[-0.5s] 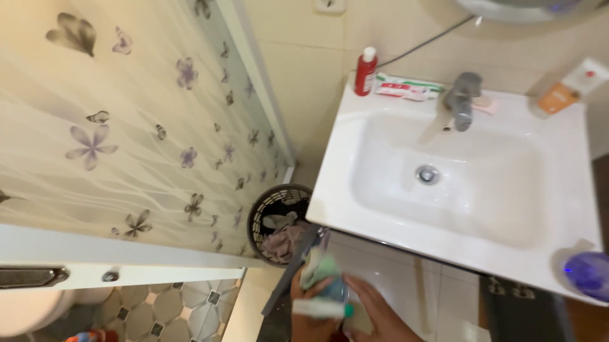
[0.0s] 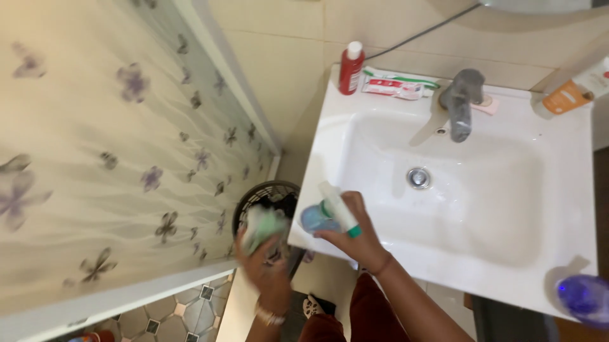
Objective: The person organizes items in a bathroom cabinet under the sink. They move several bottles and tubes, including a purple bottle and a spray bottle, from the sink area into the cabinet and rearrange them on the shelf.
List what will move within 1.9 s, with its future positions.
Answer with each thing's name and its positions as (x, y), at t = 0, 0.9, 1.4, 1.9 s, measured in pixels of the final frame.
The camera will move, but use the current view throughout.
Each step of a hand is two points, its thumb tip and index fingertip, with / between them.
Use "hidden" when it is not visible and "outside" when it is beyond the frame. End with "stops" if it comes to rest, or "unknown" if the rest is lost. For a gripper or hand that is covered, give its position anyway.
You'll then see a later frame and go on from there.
blue spray bottle with white and green trigger: (325, 216) (300, 207) stops
green cleaning cloth: (264, 227) (429, 196) (462, 150) (460, 152)
small cream soap bar: (485, 100) (485, 100) (481, 96) (505, 113)
left hand: (289, 254)/(279, 235) (429, 202)/(418, 181) (462, 136)/(452, 141) (461, 141)/(449, 143)
right hand: (316, 239)/(331, 203) (478, 159)/(485, 147) (510, 85)/(521, 69) (534, 86)/(536, 79)

